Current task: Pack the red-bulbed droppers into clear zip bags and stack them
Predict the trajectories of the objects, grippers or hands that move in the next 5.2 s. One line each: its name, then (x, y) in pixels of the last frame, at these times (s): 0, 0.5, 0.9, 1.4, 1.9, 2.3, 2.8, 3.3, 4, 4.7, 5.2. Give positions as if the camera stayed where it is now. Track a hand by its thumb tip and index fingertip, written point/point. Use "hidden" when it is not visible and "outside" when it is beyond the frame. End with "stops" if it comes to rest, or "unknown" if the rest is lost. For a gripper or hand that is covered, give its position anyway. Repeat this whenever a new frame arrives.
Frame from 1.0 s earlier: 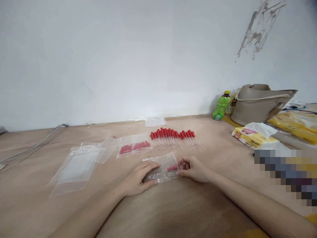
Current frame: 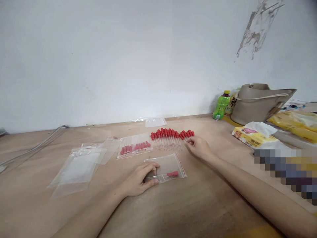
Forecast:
red-bulbed dropper: (194, 137) (190, 135) (185, 136) (187, 153) (178, 167) (168, 171) stops
red-bulbed dropper: hidden hidden hidden (195, 138) (195, 138) (195, 138) (195, 138) (194, 137) (190, 153) (172, 167) (168, 169)
left hand: (157, 180)/(155, 177) (157, 180)/(158, 175) (157, 181)/(161, 166) (158, 181)/(161, 166) (157, 181)/(161, 163) (158, 180)/(162, 163) (157, 179)/(154, 176) (158, 181)/(161, 170) (161, 182)/(167, 166) stops
right hand: (187, 143)/(187, 145) (183, 137)/(186, 141) (183, 134)/(184, 136) (189, 148)/(189, 146) (184, 167)/(181, 165) (178, 167)/(175, 169) (194, 137)/(197, 134) (191, 135)/(194, 132) (192, 148)/(194, 144) (180, 164)/(180, 166) (179, 167)/(175, 166)

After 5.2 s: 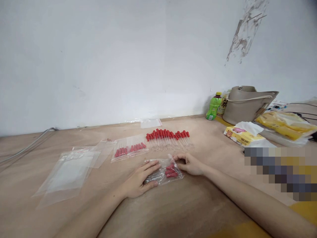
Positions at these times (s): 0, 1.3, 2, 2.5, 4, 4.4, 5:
red-bulbed dropper: (189, 139) hidden (187, 150) (175, 159) (164, 169) stops

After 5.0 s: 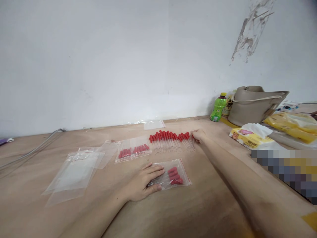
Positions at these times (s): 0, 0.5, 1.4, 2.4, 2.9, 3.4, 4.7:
red-bulbed dropper: (193, 139) (199, 141) (196, 151) (190, 156) (178, 165) (176, 165) (168, 171)
right hand: (188, 132)/(190, 135) (196, 133)/(194, 135) (203, 143)/(202, 146) (197, 149)/(198, 151) (183, 166)/(181, 163) (181, 169)/(175, 169) (177, 170)/(180, 167)

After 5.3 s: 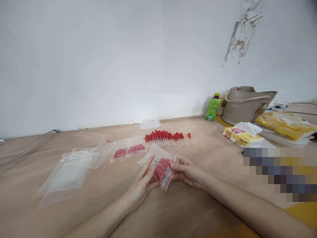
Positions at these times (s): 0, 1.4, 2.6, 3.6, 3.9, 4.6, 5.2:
clear zip bag: (158, 166) (122, 148) stops
clear zip bag: (102, 154) (102, 151) (163, 173) (163, 174) (163, 175) (162, 175) (164, 171)
red-bulbed dropper: (191, 140) (191, 140) (187, 153) (173, 170) (172, 173) (173, 172) (170, 178)
left hand: (156, 167)/(154, 157) (107, 138)/(104, 143) (162, 187)/(166, 172) (160, 185)/(163, 167) (156, 187)/(160, 171) (158, 187)/(162, 171) (157, 183)/(163, 171)
right hand: (172, 166)/(175, 165) (180, 157)/(181, 157) (187, 150)/(191, 146) (179, 171)/(180, 168) (178, 174)/(177, 172) (173, 174)/(175, 173) (177, 165)/(180, 167)

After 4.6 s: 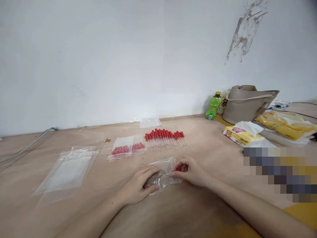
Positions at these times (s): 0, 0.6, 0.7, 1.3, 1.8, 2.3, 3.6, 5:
clear zip bag: (163, 174) (165, 170) (165, 170) (165, 171) (167, 171) stops
red-bulbed dropper: (184, 139) (184, 139) (184, 139) (185, 139) (192, 149) (183, 166) (171, 174) (171, 174)
red-bulbed dropper: hidden hidden hidden hidden (183, 139) (183, 139) hidden (183, 168)
right hand: (174, 173)/(176, 172) (178, 163)/(180, 166) (180, 161)/(181, 157) (182, 139)/(185, 137) (191, 146)/(194, 137) (188, 165)/(186, 162) unknown

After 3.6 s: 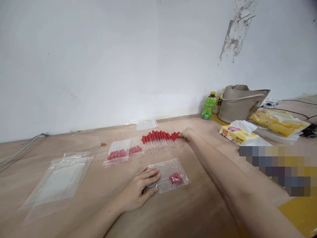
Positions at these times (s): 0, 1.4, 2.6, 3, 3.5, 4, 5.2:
red-bulbed dropper: hidden (182, 170) (167, 175) stops
red-bulbed dropper: hidden (180, 140) (181, 139) (186, 135) (186, 154) (177, 164) (166, 172)
left hand: (156, 189)/(163, 176) (156, 189)/(162, 169) (157, 189)/(163, 173) (157, 189)/(163, 173) (156, 189)/(162, 169) (156, 188)/(161, 168) (157, 188)/(163, 172)

